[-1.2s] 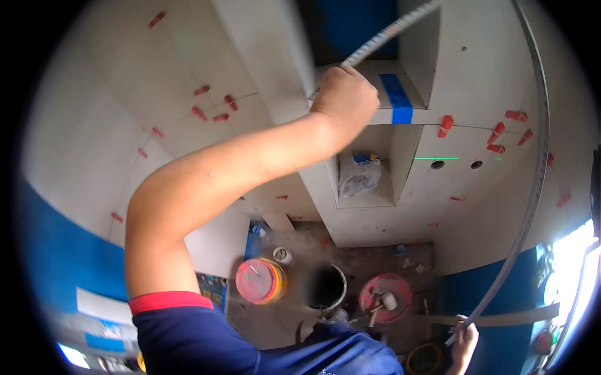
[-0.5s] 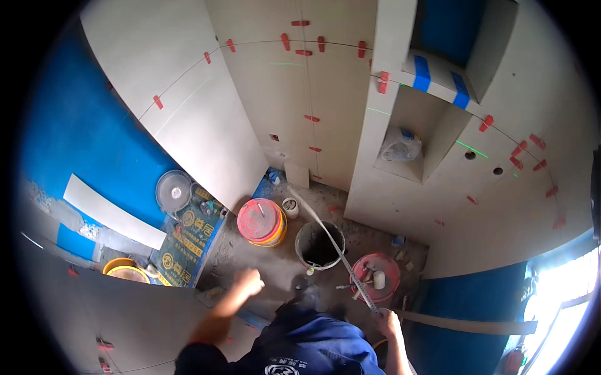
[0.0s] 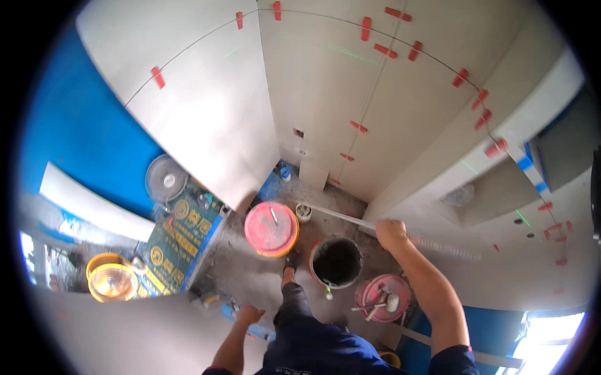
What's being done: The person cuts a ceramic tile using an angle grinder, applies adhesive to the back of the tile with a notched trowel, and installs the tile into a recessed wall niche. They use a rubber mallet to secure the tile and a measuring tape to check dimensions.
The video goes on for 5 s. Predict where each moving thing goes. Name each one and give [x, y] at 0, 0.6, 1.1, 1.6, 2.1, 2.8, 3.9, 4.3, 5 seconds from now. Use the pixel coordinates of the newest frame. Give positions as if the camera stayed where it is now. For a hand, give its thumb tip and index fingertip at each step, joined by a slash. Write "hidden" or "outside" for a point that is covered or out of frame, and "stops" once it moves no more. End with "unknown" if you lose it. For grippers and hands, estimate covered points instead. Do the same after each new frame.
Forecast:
long metal measuring tape: [374, 226] [299, 201] stops
beige ceramic tile with ribbed back: [313, 174] [313, 174] [317, 171] [316, 185] [310, 241] [268, 290] [284, 290] [283, 289] [289, 282]
trowel with green handle: [328, 291] [328, 291] [328, 291] [328, 291] [330, 292] [333, 295] [345, 264] [342, 268] [339, 261]
left hand: [266, 314]/[257, 314] [285, 258]/[280, 259] [299, 262]/[290, 252] [300, 264]/[291, 253] [311, 263]/[314, 264] [280, 265]/[291, 269] [302, 274]/[310, 280] [302, 273]/[309, 280] [301, 265]/[306, 269]
right hand: [377, 232]/[379, 232] [285, 162]/[286, 164] [323, 177]/[326, 169] [324, 191]/[325, 191] [338, 261]/[330, 248] [323, 304]/[332, 301] [345, 271]/[346, 270] [338, 274]/[336, 274] [332, 266]/[332, 267]

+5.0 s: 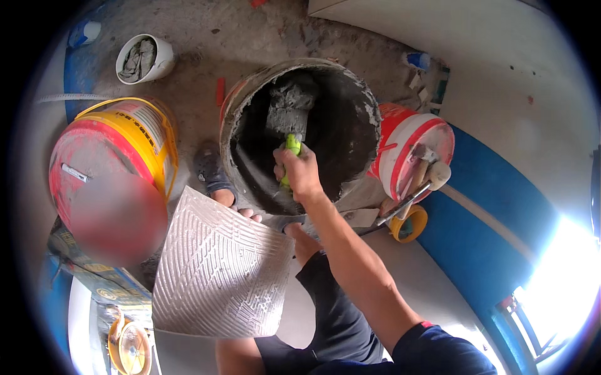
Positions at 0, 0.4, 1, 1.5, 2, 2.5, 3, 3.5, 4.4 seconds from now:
beige ceramic tile with ribbed back: [224, 269] [227, 268] [261, 238] [224, 260] [213, 270] [206, 271] [202, 270] [226, 290] outside
trowel with green handle: [291, 131] [342, 209] [331, 317] [358, 119] [313, 102] [288, 125] [273, 125] [409, 234] [410, 239]
left hand: [212, 213]/[229, 216] [214, 222]/[243, 199] [251, 184]/[290, 166] [217, 189]/[246, 176] [211, 210]/[235, 200] [233, 232]/[234, 209] [212, 224]/[213, 207] [204, 254]/[232, 224] unknown
right hand: [279, 151]/[281, 153] [344, 241]/[336, 240] [337, 350]/[343, 334] [336, 141]/[347, 139] [305, 118]/[308, 116] [286, 127]/[301, 128] [280, 141]/[298, 145] [414, 280]/[421, 257] [406, 284]/[410, 269]

